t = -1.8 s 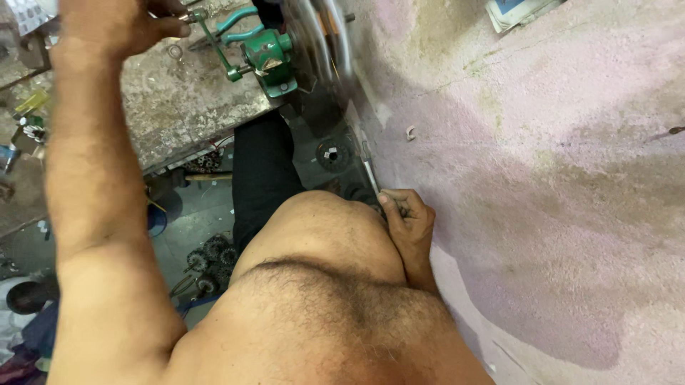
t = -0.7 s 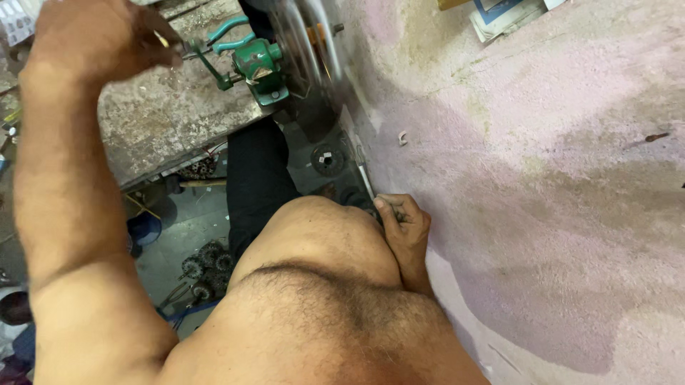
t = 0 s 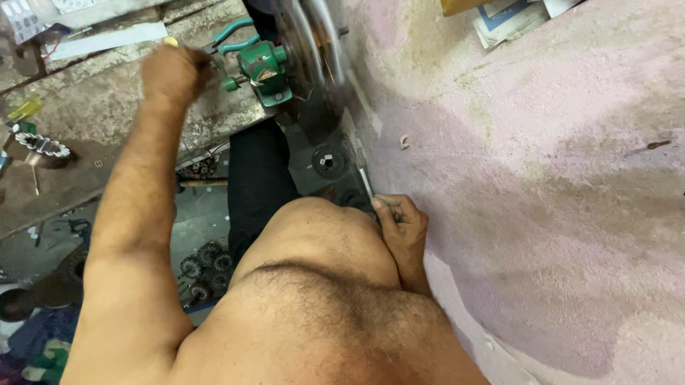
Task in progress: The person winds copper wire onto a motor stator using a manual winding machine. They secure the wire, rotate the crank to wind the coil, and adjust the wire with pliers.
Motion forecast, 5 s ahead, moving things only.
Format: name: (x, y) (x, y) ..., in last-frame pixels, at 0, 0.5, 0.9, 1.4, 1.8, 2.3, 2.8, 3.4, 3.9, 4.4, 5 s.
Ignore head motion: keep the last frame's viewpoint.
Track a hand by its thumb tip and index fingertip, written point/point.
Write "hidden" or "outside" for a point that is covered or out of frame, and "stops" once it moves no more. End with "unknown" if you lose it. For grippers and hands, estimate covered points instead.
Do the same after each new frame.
green winding machine crank handle: (219, 71) (215, 59) (212, 63) (215, 73) (236, 99) (229, 86) (222, 77) (235, 99) (230, 87) (225, 80) (236, 98)
left hand: (213, 69)/(205, 63) (196, 53)/(186, 43) (190, 62)/(180, 49) (192, 89)/(187, 73) (241, 123)/(219, 118) (235, 101)/(207, 101) (220, 79)/(217, 74) (229, 114)/(217, 111) (224, 104)/(209, 92) (217, 78)/(206, 79) (227, 113)/(213, 108)

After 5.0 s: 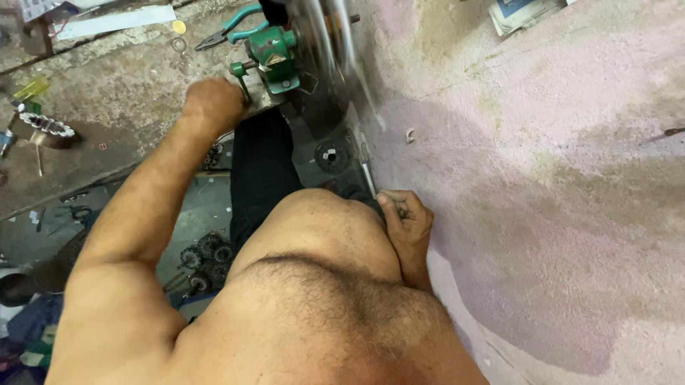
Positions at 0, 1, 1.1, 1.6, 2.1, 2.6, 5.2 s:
green winding machine crank handle: (243, 86) (228, 62) (243, 87) (243, 83) (236, 72) (231, 62) hidden
left hand: (233, 100)/(220, 95) (225, 59)/(217, 53) (238, 103)/(228, 100) (237, 103)/(225, 99) (230, 77)/(225, 76) (222, 68)/(210, 62) unknown

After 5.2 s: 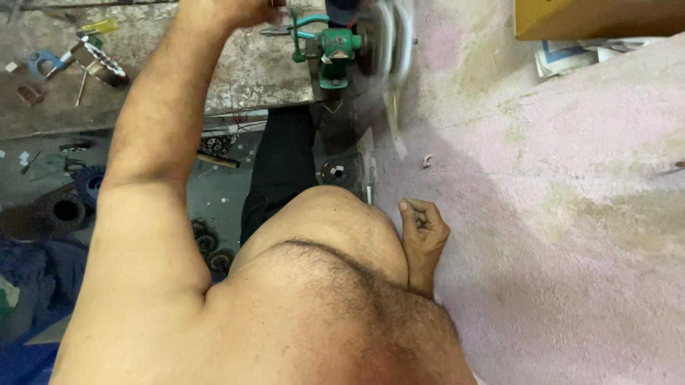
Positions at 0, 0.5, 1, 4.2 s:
green winding machine crank handle: hidden (299, 61) (299, 84) (295, 48)
right hand: (404, 204)/(408, 203) (403, 197)/(406, 198) (403, 189)/(405, 189) (400, 186)/(404, 185)

